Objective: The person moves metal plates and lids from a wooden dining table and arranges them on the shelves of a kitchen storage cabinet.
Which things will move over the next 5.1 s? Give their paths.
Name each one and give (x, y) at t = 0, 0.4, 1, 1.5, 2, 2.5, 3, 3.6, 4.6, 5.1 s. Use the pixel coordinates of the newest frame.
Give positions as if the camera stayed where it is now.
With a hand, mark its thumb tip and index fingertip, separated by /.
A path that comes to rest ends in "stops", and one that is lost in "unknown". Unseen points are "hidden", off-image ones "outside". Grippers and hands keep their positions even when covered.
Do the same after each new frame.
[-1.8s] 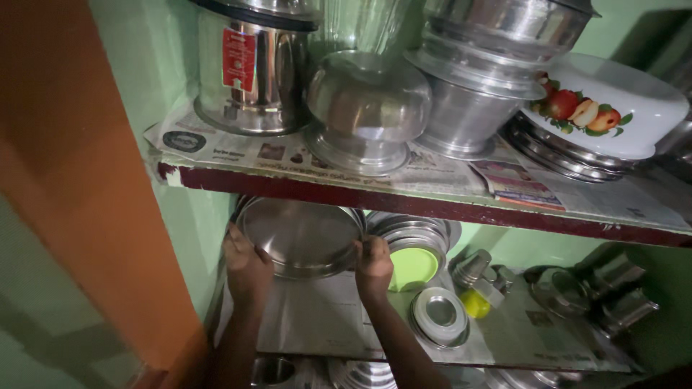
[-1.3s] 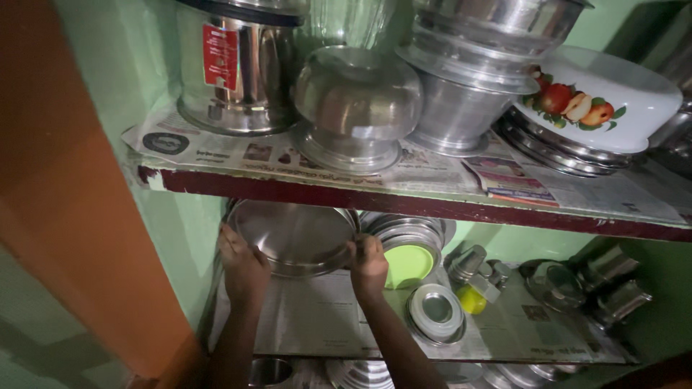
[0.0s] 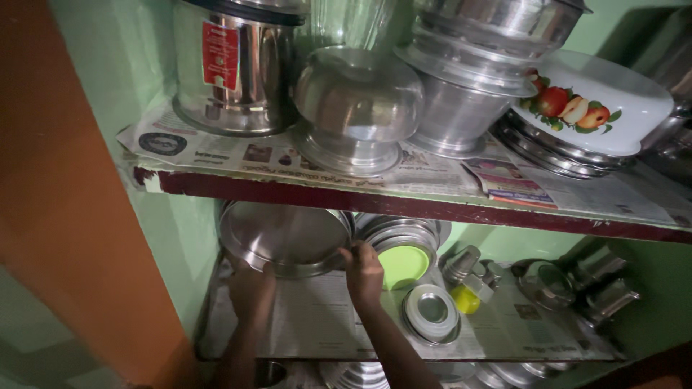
left hand: (270, 265)/(221, 250) (287, 254)/(238, 240) (304, 266)/(250, 241) (304, 283)/(262, 252) (342, 310)/(325, 270) (406, 353)/(401, 306) outside/(454, 352) outside outside outside
right hand: (344, 249)/(355, 246) (343, 243)/(355, 241) (337, 245)/(356, 236) (341, 262)/(358, 250) (368, 292)/(383, 275) (428, 333)/(447, 316) outside/(494, 373) outside outside outside

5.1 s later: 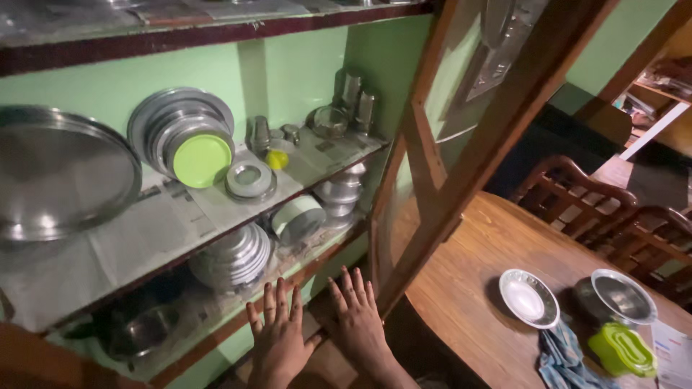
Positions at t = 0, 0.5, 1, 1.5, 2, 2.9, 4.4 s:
left hand: (321, 337)/(295, 284) outside/(311, 339) outside/(291, 372) outside outside outside outside
right hand: (321, 316)/(332, 278) (340, 370)/(350, 321) outside/(334, 344) outside outside outside outside

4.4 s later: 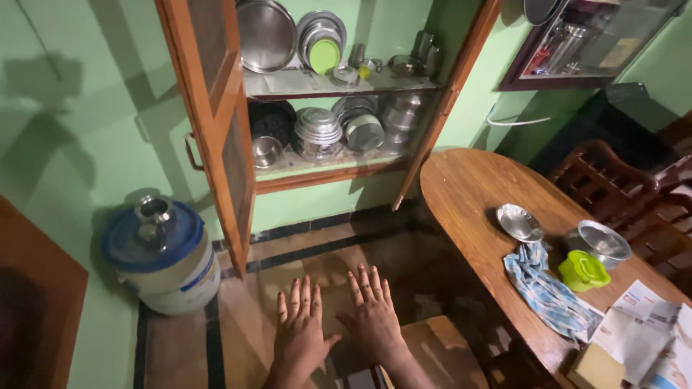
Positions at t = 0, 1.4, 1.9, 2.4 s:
left hand: (339, 336)/(315, 280) outside outside outside
right hand: (338, 314)/(353, 271) outside outside outside

